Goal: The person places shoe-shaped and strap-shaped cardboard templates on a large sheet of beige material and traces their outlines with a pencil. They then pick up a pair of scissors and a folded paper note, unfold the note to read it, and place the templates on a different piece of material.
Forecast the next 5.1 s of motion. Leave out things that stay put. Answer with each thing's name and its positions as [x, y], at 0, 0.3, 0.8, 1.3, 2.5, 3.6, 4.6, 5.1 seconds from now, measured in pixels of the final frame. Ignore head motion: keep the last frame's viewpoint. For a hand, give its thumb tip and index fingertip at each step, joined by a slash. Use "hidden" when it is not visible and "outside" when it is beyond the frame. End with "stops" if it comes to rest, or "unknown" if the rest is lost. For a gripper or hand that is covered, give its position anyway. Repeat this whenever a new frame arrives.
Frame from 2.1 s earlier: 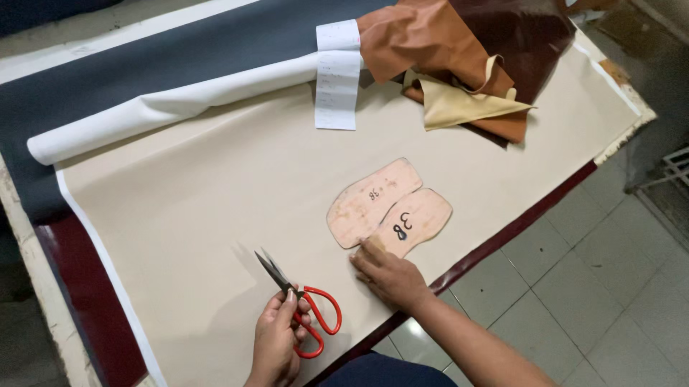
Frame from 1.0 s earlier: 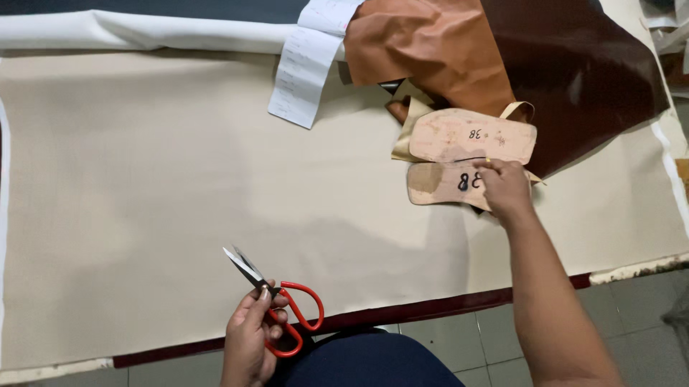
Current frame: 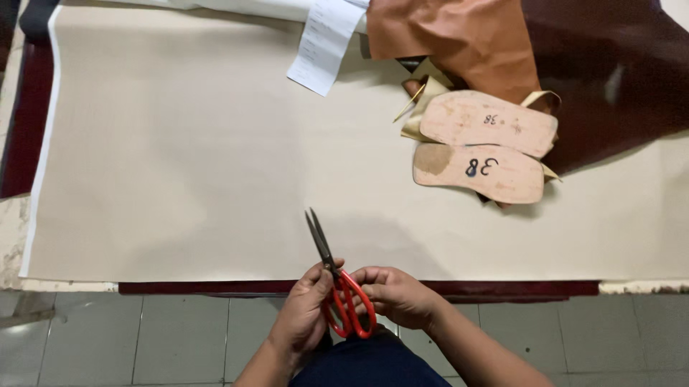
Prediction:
red-handled scissors: [335, 275] [384, 307] [466, 227] [514, 119] [379, 251] [205, 188] [201, 158] [187, 127]
shoe-shaped cardboard template pair marked 38: [483, 147] [483, 147] [483, 147] [483, 147] [483, 147] [492, 144] [288, 186] [249, 171]
left hand: [325, 272]/[341, 265] [370, 292]/[385, 280] [343, 276]/[354, 278] [374, 265]/[380, 280] [362, 241]/[371, 240] [219, 187]/[214, 198] [213, 165]/[205, 158] [205, 165]/[195, 168]
right hand: [360, 287]/[346, 283] [380, 337]/[374, 318] [453, 235]/[476, 214] [493, 134]/[518, 114] [494, 196]/[495, 189] [457, 143]/[478, 135] [354, 154]/[351, 157] [323, 92]/[338, 88]

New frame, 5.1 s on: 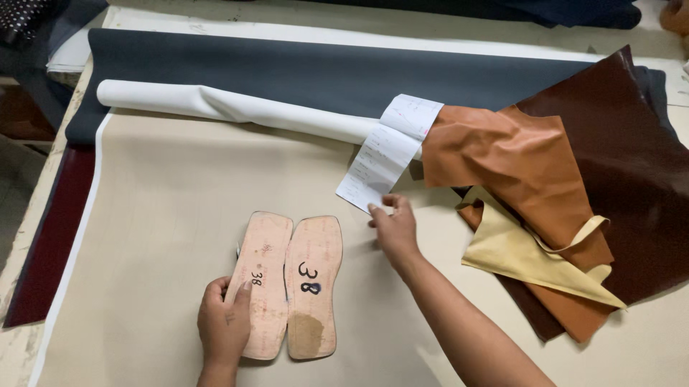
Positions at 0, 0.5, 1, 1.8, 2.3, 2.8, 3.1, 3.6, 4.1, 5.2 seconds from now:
red-handled scissors: [238, 254] [226, 327] stops
white folded paper note: [389, 151] [387, 146] [354, 283] [368, 305] [357, 311] [364, 315] [361, 306] [357, 298] stops
thin gold pencil: hidden [425, 167] [418, 354] hidden hidden hidden hidden hidden [462, 289] [462, 290]
left hand: [246, 284]/[232, 283] [252, 286]/[232, 276] [323, 277]/[333, 270] [336, 296]/[348, 299] [332, 284]/[344, 262] [344, 294]/[353, 277] [340, 292]/[347, 276] [337, 297]/[339, 268] [340, 289]/[345, 273] [335, 284]/[344, 272]
right hand: [373, 210]/[385, 201] [400, 165]/[401, 151] [388, 318]/[379, 284] [413, 294]/[397, 295] [380, 336]/[376, 324] [382, 334]/[379, 321] [379, 342]/[376, 333] [430, 294]/[425, 281] [455, 289]/[459, 274] [454, 287]/[459, 271]

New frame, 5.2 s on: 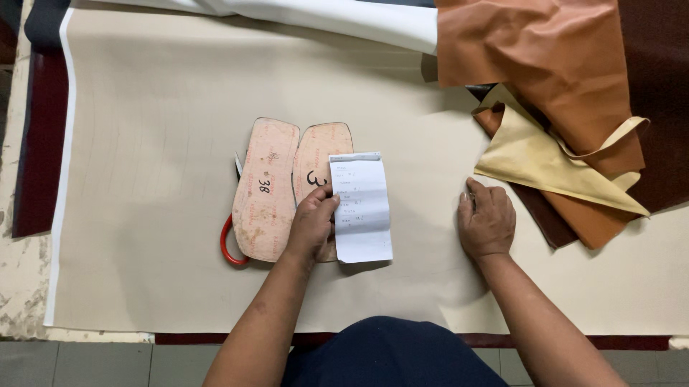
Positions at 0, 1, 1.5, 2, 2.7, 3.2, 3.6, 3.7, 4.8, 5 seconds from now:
white folded paper note: [361, 207] [360, 208] [360, 208] [360, 208] [361, 208] [361, 209] [360, 209] [359, 210] [358, 210] [393, 210]
left hand: [338, 197]/[347, 186] [338, 198]/[344, 186] [336, 198]/[344, 187] [338, 209]/[343, 185] [337, 213]/[341, 186] [338, 213]/[342, 185] [339, 212]/[344, 185] [338, 212]/[343, 186] [342, 207]/[341, 182] [375, 218]/[369, 194]
right hand: [463, 199]/[470, 182] [463, 198]/[469, 182] [463, 198]/[470, 182] [463, 198]/[469, 182] [462, 198]/[469, 182] [463, 197]/[468, 182] [461, 198]/[467, 183] [460, 197]/[466, 183] [583, 198]/[596, 191] [502, 238]/[494, 226]

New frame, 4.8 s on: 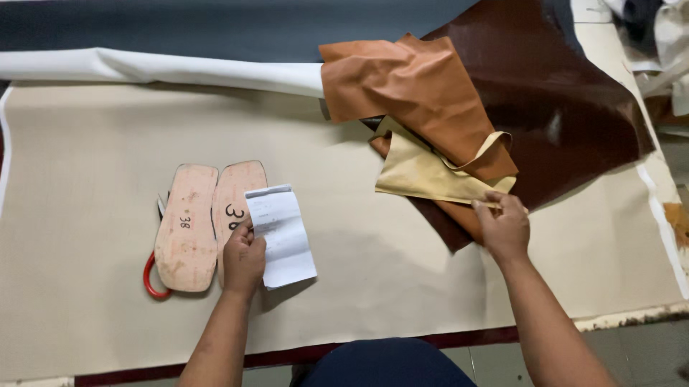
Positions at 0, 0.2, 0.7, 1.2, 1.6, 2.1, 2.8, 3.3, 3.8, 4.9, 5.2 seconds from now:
white folded paper note: [282, 235] [310, 231] [386, 222] [384, 195] [367, 188] stops
left hand: [264, 233]/[265, 211] [291, 239]/[287, 219] [363, 258]/[357, 244] [370, 265]/[363, 252] stops
right hand: [475, 203]/[487, 196] [411, 246]/[408, 237] [411, 247]/[409, 248] [440, 146]/[428, 155] [412, 138]/[398, 140] [388, 218]/[380, 197] [387, 226]/[378, 215] [394, 239]/[381, 228] [397, 243]/[385, 233] [399, 251]/[386, 240] [400, 250]/[386, 240]

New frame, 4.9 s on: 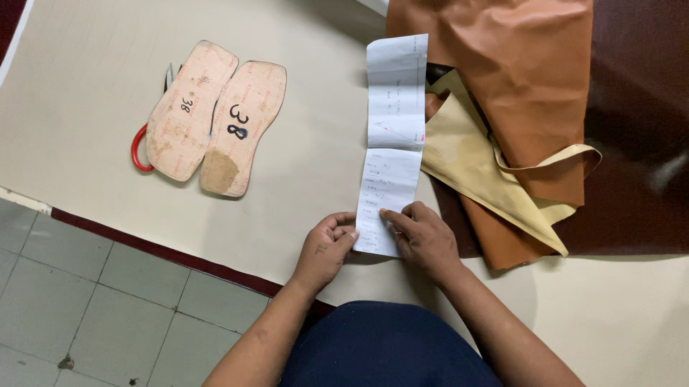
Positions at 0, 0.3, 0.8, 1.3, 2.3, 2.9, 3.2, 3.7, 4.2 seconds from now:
right hand: [392, 231]/[384, 214] [394, 230]/[384, 214] [394, 231]/[384, 214] [392, 229]/[384, 214] [391, 241]/[382, 224] [395, 258]/[386, 240] stops

